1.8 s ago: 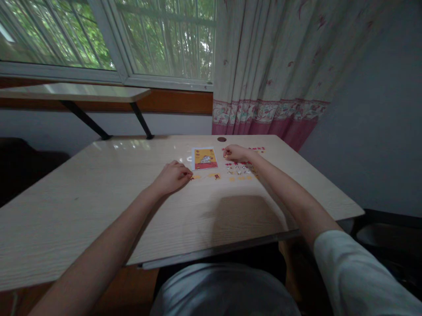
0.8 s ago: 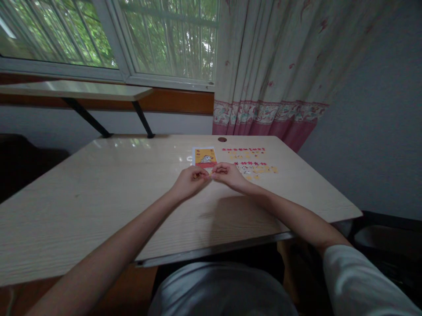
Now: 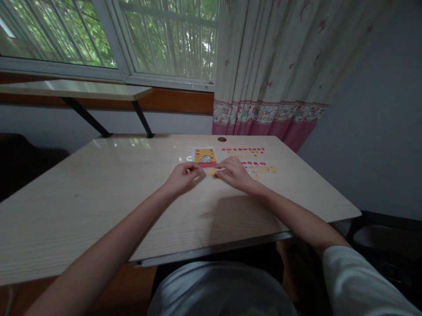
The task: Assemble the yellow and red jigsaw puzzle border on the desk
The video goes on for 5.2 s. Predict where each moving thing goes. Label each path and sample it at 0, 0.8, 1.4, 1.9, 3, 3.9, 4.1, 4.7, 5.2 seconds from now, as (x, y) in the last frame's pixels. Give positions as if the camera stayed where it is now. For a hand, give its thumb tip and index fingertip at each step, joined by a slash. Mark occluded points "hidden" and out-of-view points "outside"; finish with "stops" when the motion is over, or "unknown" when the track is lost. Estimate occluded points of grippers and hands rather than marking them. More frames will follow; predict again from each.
left hand: (202, 171)/(202, 173) (197, 176)/(198, 176) stops
right hand: (215, 174)/(213, 170) (209, 174)/(209, 173) (209, 176)/(208, 175) (209, 175)/(209, 173) (213, 175)/(208, 175) (213, 176)/(208, 176) (213, 177)/(206, 176) (213, 177)/(204, 177) (218, 175)/(214, 174)

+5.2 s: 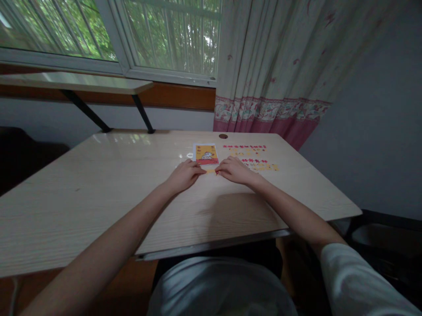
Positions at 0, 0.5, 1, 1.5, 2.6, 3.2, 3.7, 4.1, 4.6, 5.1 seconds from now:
left hand: (199, 173)/(206, 174) (197, 171)/(204, 171) (196, 173)/(203, 174) (202, 174)/(208, 174) (191, 171)/(197, 173) (192, 171)/(197, 171) (192, 171)/(199, 172) (194, 171)/(200, 171) (190, 170)/(196, 171) (191, 171)/(196, 171)
right hand: (219, 172)/(215, 171) (218, 172)/(215, 171) (218, 172)/(215, 172) (218, 172)/(211, 171) (220, 171)/(217, 170) (219, 171)/(217, 170) (207, 176)/(203, 169) (214, 172)/(212, 170) (218, 170)/(217, 169) (219, 170)/(217, 169)

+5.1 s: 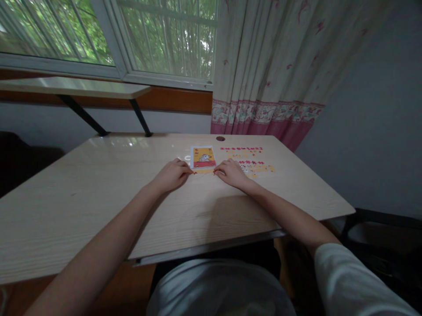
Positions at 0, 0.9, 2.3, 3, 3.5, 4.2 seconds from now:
right hand: (216, 172)/(214, 172) (216, 172)/(214, 172) (267, 155)/(263, 152) (254, 155)/(252, 151) (254, 155)/(252, 153) (257, 155)/(253, 153)

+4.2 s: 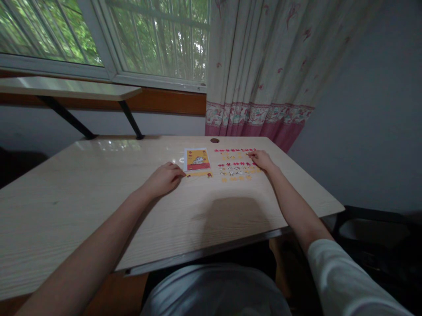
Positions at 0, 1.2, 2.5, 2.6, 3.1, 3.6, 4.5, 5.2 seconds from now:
small yellow and red puzzle piece: hidden (253, 155) (252, 156) (252, 156) (253, 156) (253, 157) (200, 175) (199, 175)
left hand: (179, 177)/(186, 176) (180, 177)/(186, 177) (180, 177)/(186, 177) (180, 177)/(186, 177) (180, 176)/(186, 177) (180, 177)/(186, 177) (194, 175)/(194, 177) (194, 176)/(193, 179)
right hand: (251, 157)/(248, 155) (255, 156)/(253, 156) (252, 158)/(252, 158) (252, 158)/(253, 158) (254, 157)/(254, 158) (252, 159)/(252, 158) (199, 175)/(202, 174) (200, 176)/(200, 176)

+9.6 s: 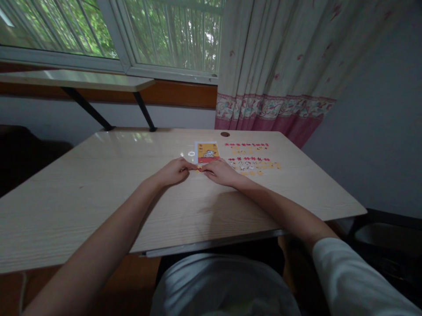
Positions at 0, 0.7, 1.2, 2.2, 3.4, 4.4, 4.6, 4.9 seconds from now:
left hand: (185, 171)/(198, 169) (191, 171)/(200, 173) (193, 171)/(199, 173) (190, 171)/(199, 173) (197, 174)/(201, 174) (196, 171)/(200, 170) stops
right hand: (205, 173)/(200, 172) (205, 173)/(200, 173) (205, 171)/(201, 172) (208, 170)/(204, 169) (219, 166)/(218, 166) (222, 163)/(219, 162) (239, 151)/(236, 150) (251, 151)/(249, 149)

